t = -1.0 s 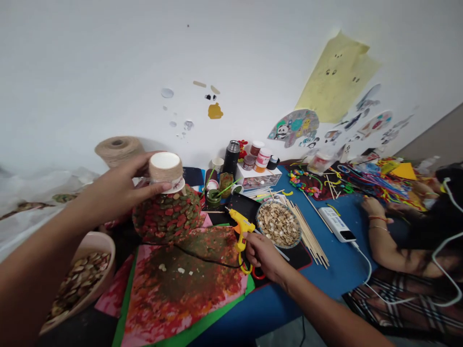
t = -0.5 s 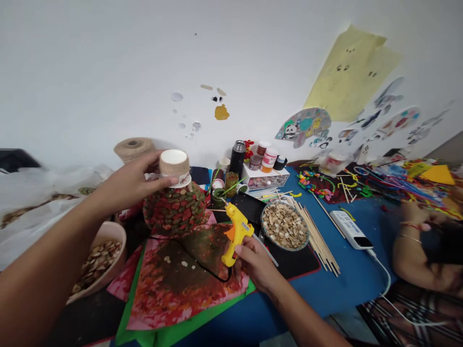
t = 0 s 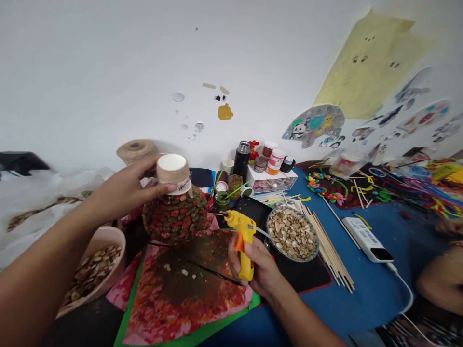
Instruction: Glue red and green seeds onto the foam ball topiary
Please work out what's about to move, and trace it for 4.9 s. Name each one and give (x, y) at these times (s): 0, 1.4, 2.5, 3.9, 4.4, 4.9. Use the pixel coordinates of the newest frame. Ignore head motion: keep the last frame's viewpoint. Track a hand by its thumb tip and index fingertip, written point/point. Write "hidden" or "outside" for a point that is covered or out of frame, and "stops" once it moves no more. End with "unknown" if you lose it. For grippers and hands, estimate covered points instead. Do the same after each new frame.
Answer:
yellow hot glue gun: (245, 231) (224, 206) (218, 215) (219, 206) stops
left hand: (176, 182)/(175, 164) (166, 189)/(167, 159) (163, 188)/(163, 161) (163, 189)/(162, 165) stops
right hand: (245, 244)/(233, 251) (216, 210)/(209, 225) (223, 216)/(204, 239) (209, 208)/(209, 223) (208, 209)/(209, 225) (208, 206)/(214, 227)

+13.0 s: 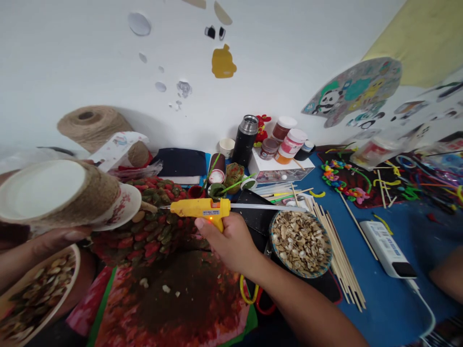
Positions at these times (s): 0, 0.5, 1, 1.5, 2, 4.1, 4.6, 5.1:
yellow hot glue gun: (205, 209) (206, 212) (214, 226) (210, 259) (199, 270) (158, 237) (164, 238) (159, 242)
right hand: (193, 220)/(210, 242) (194, 223)/(208, 241) (196, 237)/(207, 253) (192, 281)/(199, 283) (178, 297)/(179, 289) (128, 263)/(150, 250) (135, 260)/(152, 252) (134, 265)/(147, 254)

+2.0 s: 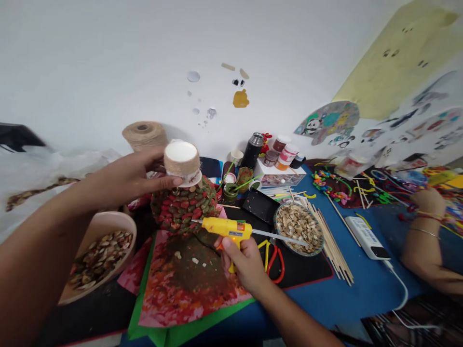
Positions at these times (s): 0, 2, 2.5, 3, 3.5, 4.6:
yellow hot glue gun: (230, 229) (200, 208) (202, 211) (199, 213) (203, 223) (200, 213)
seed-covered ball with twine-wrapped cup neck: (184, 194) (183, 193) (184, 191) (182, 188) (181, 189) (174, 197)
right hand: (223, 237)/(212, 249) (189, 216)/(190, 221) (188, 219)/(190, 224) (188, 222)/(186, 225) (191, 232)/(192, 240) (185, 221)/(187, 221)

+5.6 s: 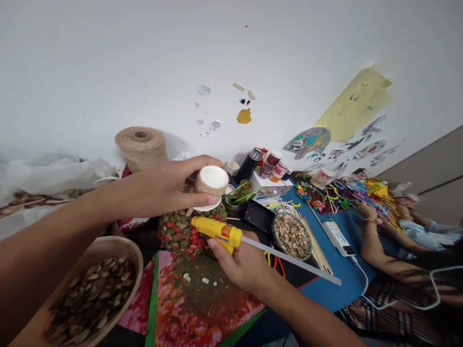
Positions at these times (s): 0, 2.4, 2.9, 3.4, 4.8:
yellow hot glue gun: (218, 231) (218, 233) (218, 234) (218, 235) (238, 264)
seed-covered ball with twine-wrapped cup neck: (193, 216) (193, 215) (193, 215) (193, 216) (216, 212)
left hand: (219, 200)/(222, 173) (215, 198)/(219, 173) (216, 200)/(218, 174) (214, 199)/(219, 173) (234, 219)/(233, 160)

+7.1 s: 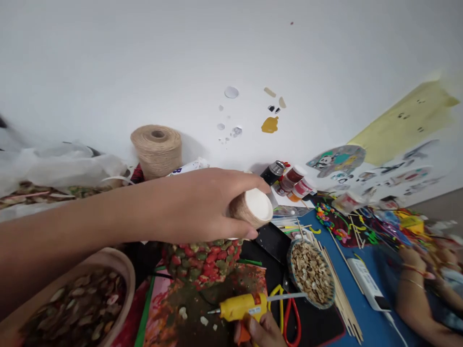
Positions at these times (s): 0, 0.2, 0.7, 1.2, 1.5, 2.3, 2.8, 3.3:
yellow hot glue gun: hidden (241, 306) (240, 305) (239, 306) (241, 308) (274, 265) (266, 253) (263, 249)
seed-covered ball with twine-wrapped cup neck: (210, 241) (205, 245) (208, 261) (208, 250) (215, 241) (223, 248) stops
left hand: (253, 230)/(266, 200) (258, 239)/(263, 206) (263, 254)/(275, 215) (250, 235)/(262, 203) (238, 216)/(242, 176) (248, 215)/(229, 179) (251, 224)/(229, 181) (237, 238)/(222, 199)

